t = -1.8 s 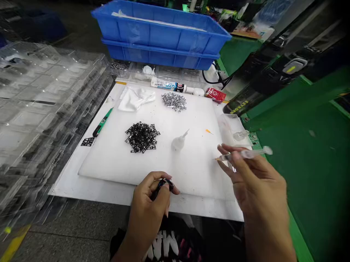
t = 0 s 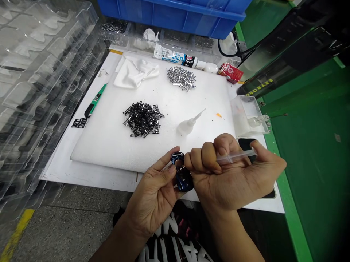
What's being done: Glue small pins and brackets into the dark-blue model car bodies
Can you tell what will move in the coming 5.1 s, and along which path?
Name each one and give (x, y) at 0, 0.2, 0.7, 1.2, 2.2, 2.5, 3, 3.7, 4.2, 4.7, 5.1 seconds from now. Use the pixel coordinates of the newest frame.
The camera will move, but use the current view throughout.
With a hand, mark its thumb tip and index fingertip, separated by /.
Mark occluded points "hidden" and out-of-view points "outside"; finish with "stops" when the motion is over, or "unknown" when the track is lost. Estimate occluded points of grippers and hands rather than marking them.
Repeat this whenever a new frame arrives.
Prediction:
dark-blue model car body: (182, 172) (181, 171) (182, 171) (182, 171) (182, 168) (183, 169) (183, 169) (183, 168) (182, 168) (164, 188) (130, 191)
clear plastic syringe: (223, 159) (223, 158) (224, 160) (227, 162) (234, 165) (236, 166) (233, 168) (234, 167) (233, 164) (250, 142) (250, 142)
left hand: (177, 165)/(178, 146) (176, 164)/(178, 147) (176, 165)/(176, 147) (175, 165)/(176, 147) (177, 162)/(176, 145) (177, 165)/(176, 145) (178, 166)/(176, 145) (177, 165)/(177, 145) (178, 164)/(176, 145) (157, 179)/(159, 160) (123, 184)/(125, 165)
right hand: (260, 137)/(225, 157) (259, 136)/(224, 156) (262, 141)/(229, 159) (265, 142)/(231, 160) unknown

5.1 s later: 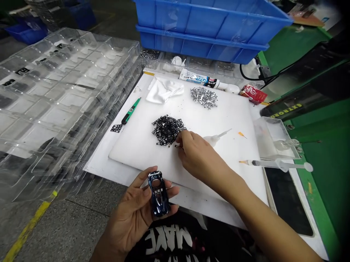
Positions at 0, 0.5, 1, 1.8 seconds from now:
dark-blue model car body: (159, 194) (185, 189) (192, 188) (204, 188)
small black bracket: (178, 146) (201, 185) (197, 191) (202, 188)
left hand: (151, 186)/(156, 169) (180, 182)/(177, 164) (190, 184)/(186, 166) (200, 192)/(195, 177)
right hand: (185, 147)/(179, 145) (213, 201)/(213, 188) (214, 211)/(201, 196) (214, 196)/(211, 185)

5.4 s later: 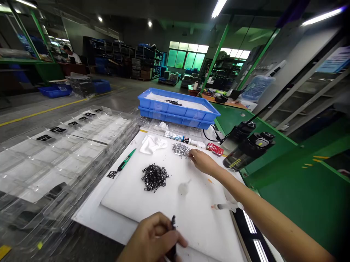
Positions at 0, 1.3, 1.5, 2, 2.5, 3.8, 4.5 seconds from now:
dark-blue model car body: (172, 239) (188, 231) (189, 233) (181, 214) (170, 237) stops
small white glue bottle with nozzle: (183, 189) (183, 189) (183, 189) (183, 189) (197, 199) (205, 228) (207, 232)
small silver pin: (190, 154) (190, 213) (190, 214) (188, 211) hidden hidden hidden
left hand: (187, 222)/(183, 233) (194, 211)/(195, 218) (191, 212)/(194, 222) (189, 209)/(190, 213) (176, 226)/(179, 231) (178, 229)/(179, 229) (176, 228)/(178, 227)
right hand: (187, 159)/(189, 157) (195, 215)/(193, 217) (195, 211)/(193, 216) (192, 209)/(193, 211) (198, 190)/(191, 191) (197, 210)/(203, 234) (199, 214)/(209, 242)

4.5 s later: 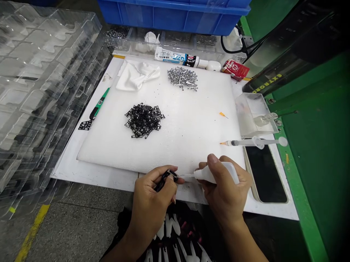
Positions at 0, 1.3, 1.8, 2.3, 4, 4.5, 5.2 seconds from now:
dark-blue model car body: (166, 180) (166, 179) (166, 179) (166, 180) (165, 180) (169, 182) (186, 177)
clear plastic syringe: (254, 143) (254, 143) (254, 143) (254, 143) (254, 143) (254, 143) (257, 163)
small white glue bottle with nozzle: (217, 173) (189, 131) stops
thin metal applicator rod: (284, 115) (281, 115) (277, 113) (216, 166) (319, 110) hidden hidden
left hand: (176, 172)/(179, 169) (176, 172)/(180, 173) (177, 172)/(180, 174) (177, 171)/(181, 173) (177, 172)/(178, 174) (175, 170)/(178, 171) (182, 173)/(179, 152)
right hand: (208, 157)/(217, 181) (289, 115)/(299, 102) (283, 109)/(289, 100) (244, 162)/(264, 149) outside (292, 138)/(292, 125) unknown

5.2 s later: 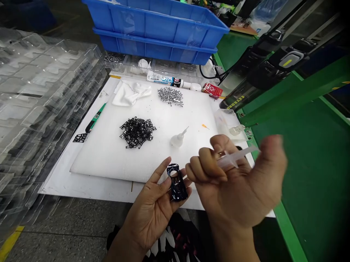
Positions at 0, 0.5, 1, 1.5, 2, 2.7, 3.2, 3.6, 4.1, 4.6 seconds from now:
dark-blue model car body: (177, 183) (177, 182) (177, 182) (178, 182) (177, 182) (178, 185) (179, 184) (179, 184) (178, 184) (156, 197)
clear plastic syringe: (223, 162) (208, 169) (208, 170) (210, 171) (214, 181) (224, 184) (220, 182) (220, 183) (215, 178) (227, 157)
left hand: (172, 178)/(170, 160) (171, 177)/(170, 160) (171, 177)/(170, 160) (171, 177)/(170, 160) (171, 178)/(170, 160) (172, 180)/(173, 161) (172, 181)/(172, 161) (172, 180)/(172, 161) (173, 178)/(173, 161) (149, 190)/(153, 172)
right hand: (273, 134)/(225, 157) (233, 148)/(212, 167) (232, 150)/(213, 170) (235, 153)/(215, 172) (258, 167)/(221, 183) (257, 165)/(230, 176) (247, 163)/(222, 179) (246, 163)/(223, 179) (254, 160)/(221, 177) (179, 159)/(168, 152)

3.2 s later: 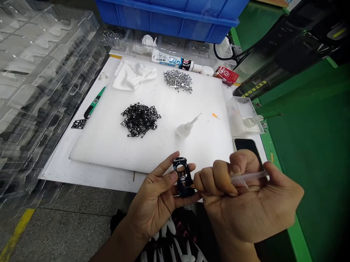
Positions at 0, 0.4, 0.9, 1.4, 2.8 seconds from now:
dark-blue model car body: (184, 177) (184, 176) (183, 177) (159, 190) (161, 176)
clear plastic syringe: (236, 180) (237, 181) (232, 175) (252, 150) (252, 150)
left hand: (177, 173)/(177, 153) (177, 172)/(177, 152) (178, 171)/(178, 152) (151, 182)/(156, 163) (154, 173)/(154, 154)
right hand: (273, 159)/(239, 176) (271, 158)/(240, 176) (288, 156)/(238, 174) (188, 151)/(174, 142) (178, 199)/(165, 185)

